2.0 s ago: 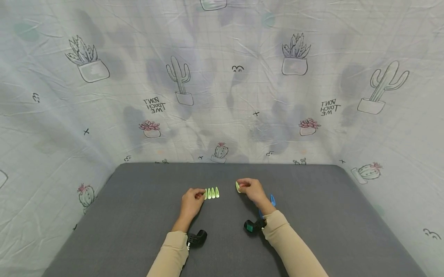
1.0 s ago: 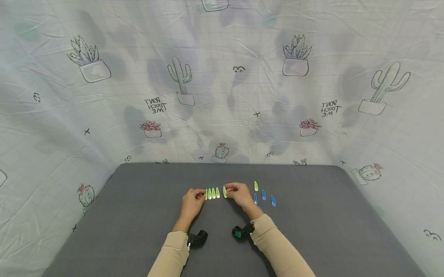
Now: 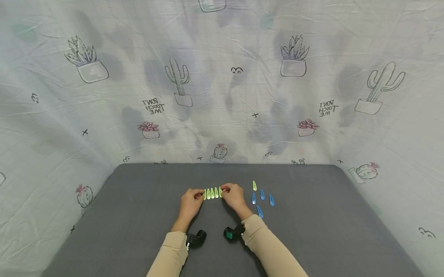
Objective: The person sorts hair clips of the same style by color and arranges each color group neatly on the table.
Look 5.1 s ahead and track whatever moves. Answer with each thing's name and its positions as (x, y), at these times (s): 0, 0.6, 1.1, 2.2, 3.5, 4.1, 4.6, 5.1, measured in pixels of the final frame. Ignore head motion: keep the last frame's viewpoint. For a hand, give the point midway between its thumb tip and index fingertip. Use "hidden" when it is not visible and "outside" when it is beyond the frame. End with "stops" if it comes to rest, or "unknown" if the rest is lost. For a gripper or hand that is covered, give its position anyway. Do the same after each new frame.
light green snap hair clip: (255, 185) (255, 185) (255, 185) (255, 185) (255, 185) (256, 185) (253, 184) (243, 185)
right hand: (220, 192) (219, 193) (222, 193) (253, 185) (253, 186) (254, 185) (253, 182) (242, 184)

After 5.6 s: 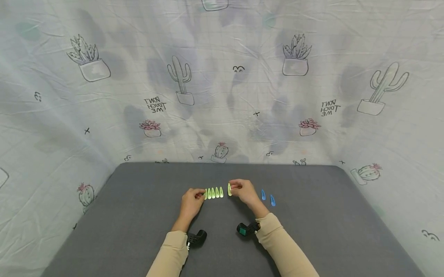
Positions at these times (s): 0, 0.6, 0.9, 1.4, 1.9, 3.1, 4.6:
left hand: (203, 196) (202, 196) (202, 195) (202, 195) (202, 193) (252, 196) (252, 196)
right hand: (228, 188) (224, 190) (224, 191) (225, 190) (237, 189) (273, 199) (271, 199)

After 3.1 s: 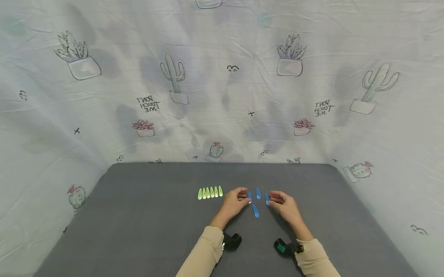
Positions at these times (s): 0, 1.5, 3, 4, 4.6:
blue snap hair clip: (250, 197) (249, 196) (215, 202) (202, 204) (201, 206)
left hand: (247, 196) (247, 196) (212, 201) (197, 206) (199, 207)

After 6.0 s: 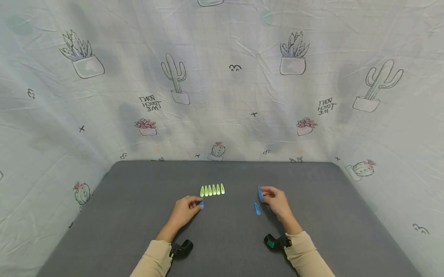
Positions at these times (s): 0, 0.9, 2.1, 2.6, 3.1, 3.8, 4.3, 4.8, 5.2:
blue snap hair clip: (261, 196) (221, 202) (206, 203) stops
right hand: (260, 195) (219, 201) (205, 203) (206, 202) (220, 199) (245, 201) (255, 204) stops

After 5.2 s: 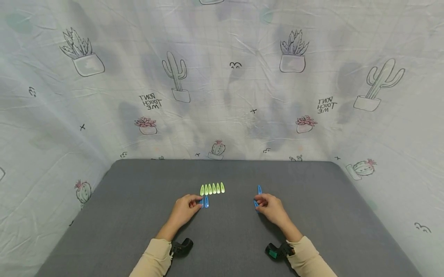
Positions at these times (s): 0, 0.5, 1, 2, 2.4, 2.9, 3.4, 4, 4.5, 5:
blue snap hair clip: (256, 205) (256, 205) (255, 205) (222, 204) (213, 202) stops
right hand: (254, 205) (254, 205) (253, 204) (220, 203) (210, 201) (208, 200) (208, 200) (214, 198) (229, 194) (248, 191)

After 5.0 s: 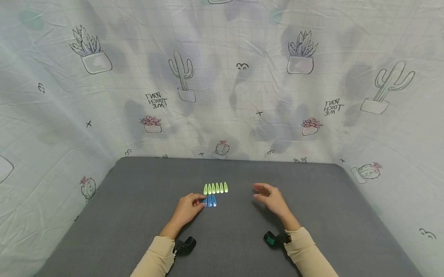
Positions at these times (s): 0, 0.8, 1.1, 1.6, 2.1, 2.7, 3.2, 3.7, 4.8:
blue snap hair clip: (263, 191) (263, 191) (263, 190) (263, 189) (263, 192) (257, 193) (247, 195) (232, 198) (218, 202)
right hand: (252, 191) (263, 188) (262, 189) (263, 190) (263, 191) (256, 192) (245, 193) (230, 197) (217, 200)

